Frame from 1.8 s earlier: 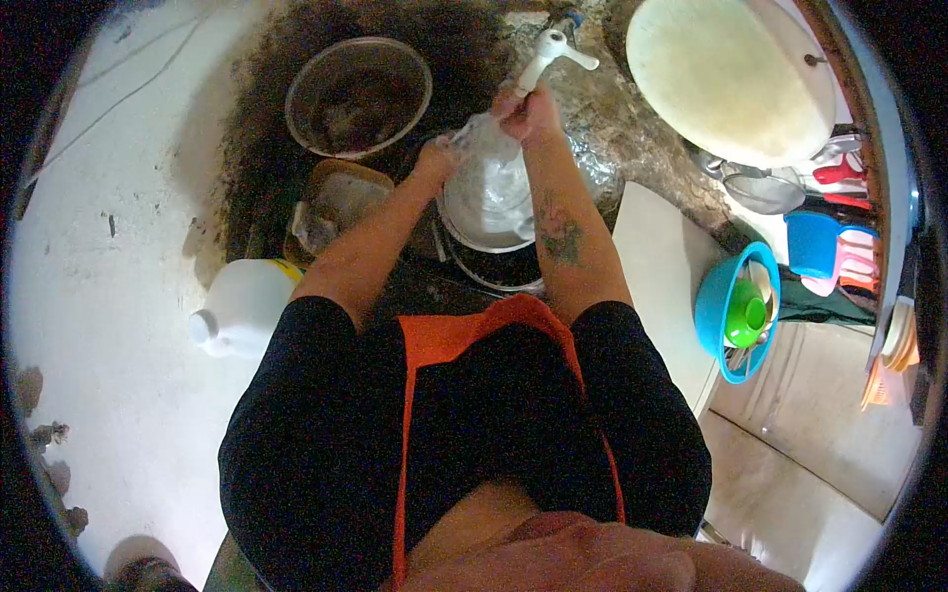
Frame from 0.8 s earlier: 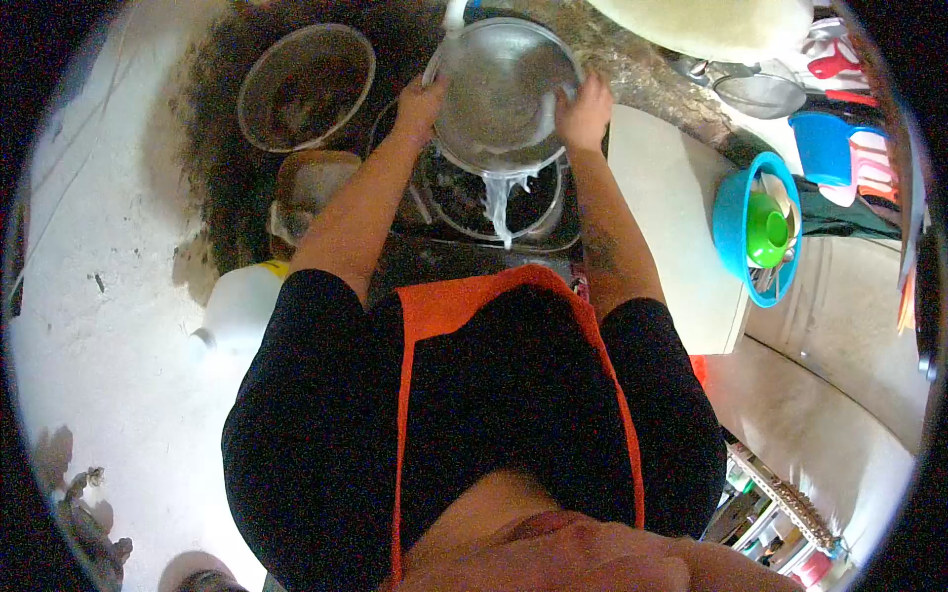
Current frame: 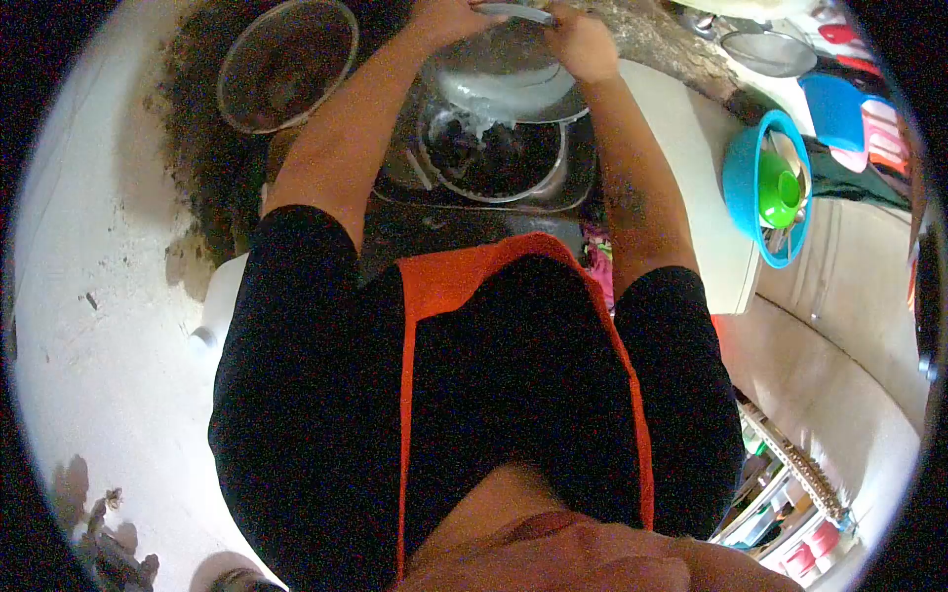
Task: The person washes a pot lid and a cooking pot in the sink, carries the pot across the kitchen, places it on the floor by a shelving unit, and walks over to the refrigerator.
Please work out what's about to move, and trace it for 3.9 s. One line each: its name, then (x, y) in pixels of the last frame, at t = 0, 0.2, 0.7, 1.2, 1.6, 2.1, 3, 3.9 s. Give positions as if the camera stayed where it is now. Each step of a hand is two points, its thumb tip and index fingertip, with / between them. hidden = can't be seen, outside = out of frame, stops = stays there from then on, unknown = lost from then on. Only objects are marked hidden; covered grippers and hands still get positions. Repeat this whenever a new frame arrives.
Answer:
round aluminum pot lid: (507, 67) (538, 60) (460, 98) (461, 83) (490, 62) (479, 73) (518, 48) (496, 70)
left hand: (505, 20)/outside (468, 31)/(447, 22) (396, 80)/(393, 85) (383, 67)/(393, 70) (416, 57)/(426, 59) (403, 30)/(409, 51) (489, 48)/(478, 12) outside/(431, 16)
right hand: (546, 33)/(551, 23) (603, 67)/(611, 62) (451, 10)/(441, 11) (480, 71)/(500, 35) (538, 151)/(540, 121) (535, 10)/(548, 14) (602, 68)/(574, 73) (573, 120)/(583, 121)

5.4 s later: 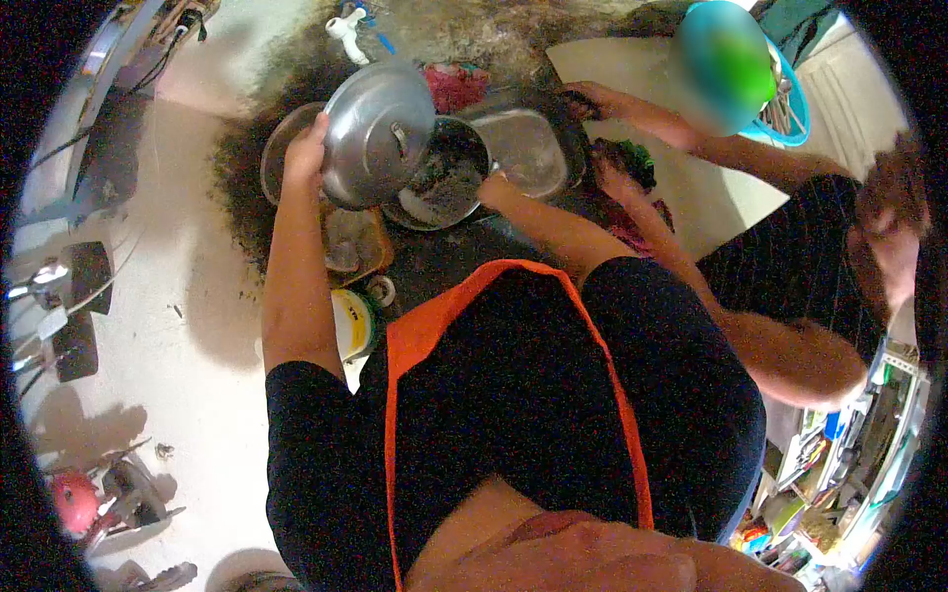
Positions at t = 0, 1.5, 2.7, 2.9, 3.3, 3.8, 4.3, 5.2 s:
round aluminum pot lid: (378, 133) (245, 182) (446, 327) (443, 326) (406, 325) (422, 302) (435, 285) (435, 287)
metal cooking pot with side handles: (437, 175) (437, 222) (438, 295) (437, 297) (412, 310) (425, 297) (439, 286) (440, 291)
left hand: (328, 112)/(321, 126) (175, 209)/(197, 204) (446, 395)/(445, 391) (444, 393)/(442, 392) (404, 382)/(402, 375) (266, 244)/(265, 245) (302, 213)/(298, 216) (228, 213)/(229, 211)
right hand: (474, 190)/(484, 188) (497, 264)/(498, 257) (513, 323)/(508, 308) (509, 329)/(502, 307) (472, 327)/(464, 321) (489, 300)/(489, 294) (502, 288)/(503, 280) (499, 294)/(506, 284)

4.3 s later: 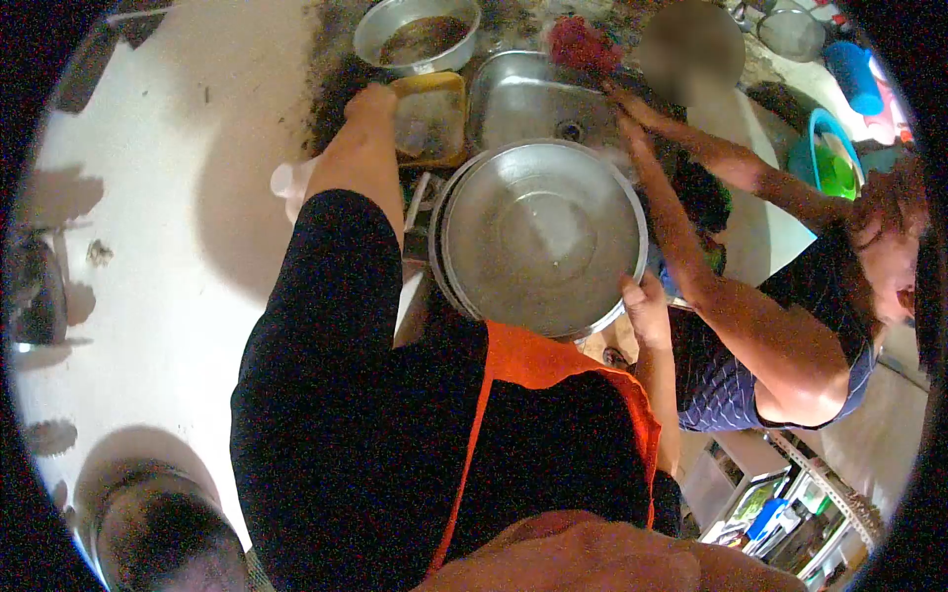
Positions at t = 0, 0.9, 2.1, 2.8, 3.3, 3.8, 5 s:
left hand: (389, 94)/(378, 97) (312, 48)/(311, 48) (360, 84)/(352, 86) (329, 61)/(326, 61) (307, 53)/(307, 54) (348, 85)/(345, 86) (359, 94)/(352, 93)

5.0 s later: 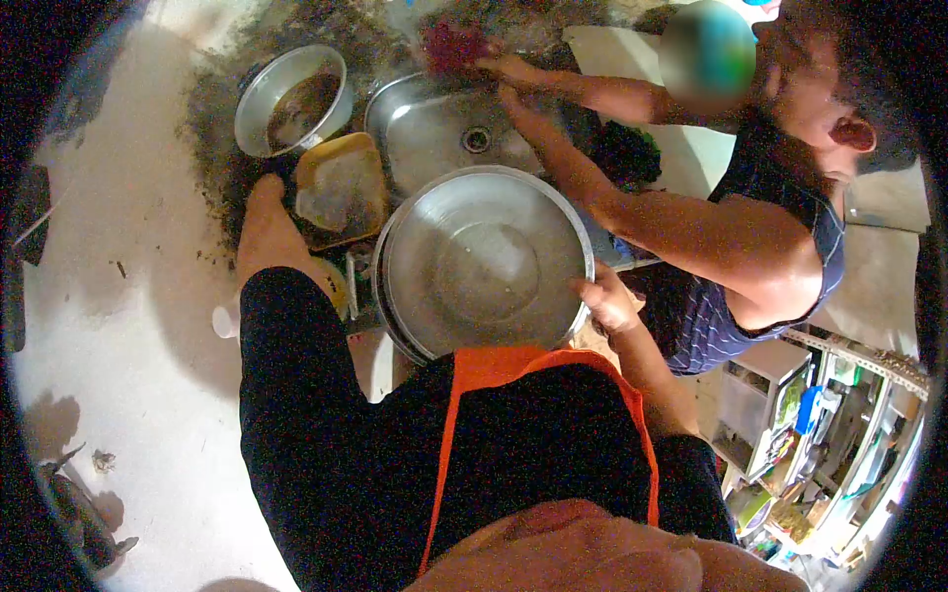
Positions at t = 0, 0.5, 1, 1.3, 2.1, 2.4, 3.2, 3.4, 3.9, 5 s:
round aluminum pot lid: (489, 266) (489, 266) (485, 274) (482, 276) (475, 284) (473, 275) (461, 266) (459, 264) (454, 248) (436, 243)
metal cooking pot with side handles: (478, 274) (479, 275) (477, 282) (476, 291) (470, 294) (471, 298) (462, 301) (460, 298) (452, 277) (434, 270)
small yellow and clear plastic packet: hidden hidden (302, 148) (358, 239) (370, 302) (376, 305) (366, 303) (365, 301) (358, 278) (346, 270)
left hand: (273, 191)/(267, 191) (237, 166)/(230, 165) (292, 145)/(282, 139) (361, 247)/(346, 236) (373, 319)/(360, 298) (379, 324)/(367, 305) (371, 320)/(359, 303) (369, 316)/(358, 300) (362, 294)/(350, 276) (348, 288)/(338, 267)
right hand: (572, 286)/(566, 261) (576, 285)/(567, 264) (578, 279)/(567, 261) (571, 271)/(561, 253) (547, 221)/(567, 203) (548, 209)/(565, 195) (531, 202)/(549, 189) (529, 202)/(548, 188) (522, 186)/(542, 173) (498, 184)/(518, 169)

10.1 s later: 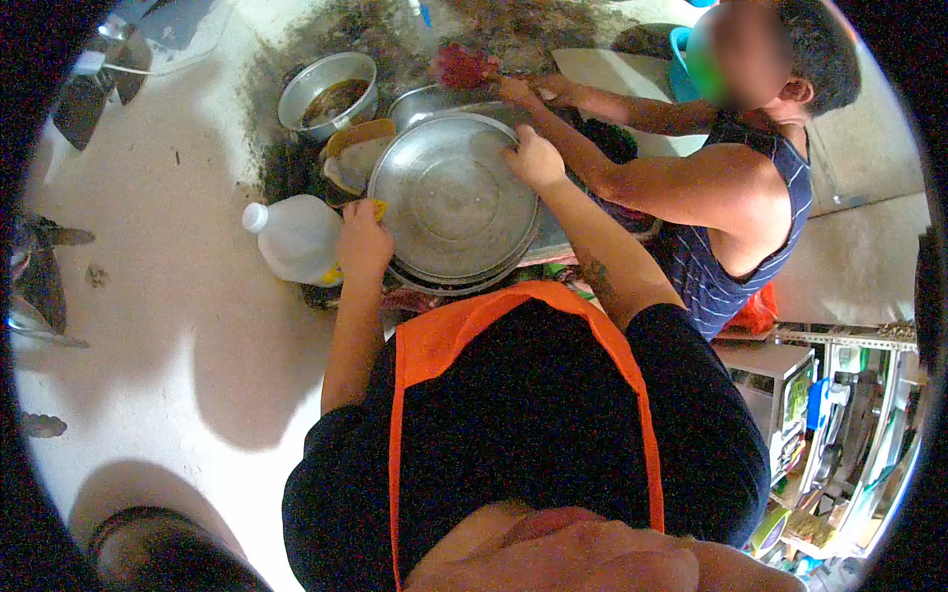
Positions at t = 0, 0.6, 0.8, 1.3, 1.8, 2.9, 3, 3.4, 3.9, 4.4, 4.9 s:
round aluminum pot lid: (453, 195) (457, 196) (456, 196) (459, 197) (455, 198) (453, 197) (454, 196) (461, 204) (473, 212) (479, 219) (486, 226)
metal cooking pot with side handles: (450, 215) (455, 216) (454, 215) (457, 216) (454, 216) (452, 214) (452, 212) (459, 222) (473, 233) (499, 253) (486, 249)
small yellow and clear plastic packet: (378, 209) (380, 211) (380, 211) (382, 212) (380, 214) (377, 213) (377, 212) (384, 221) (395, 229) (417, 250) (408, 245)
left hand: (380, 224)/(372, 207) (383, 224)/(373, 209) (381, 223)/(372, 208) (384, 225)/(374, 209) (382, 226)/(373, 209) (380, 224)/(372, 210) (381, 225)/(372, 211) (386, 234)/(377, 219) (396, 245)/(385, 227) (418, 265)/(407, 247) (409, 260)/(399, 244)
right hand: (503, 151)/(520, 138) (507, 151)/(523, 138) (506, 151)/(523, 140) (509, 151)/(527, 139) (506, 152)/(523, 141) (504, 152)/(519, 139) (503, 152)/(520, 142) (514, 161)/(531, 147) (528, 165)/(545, 149) unknown

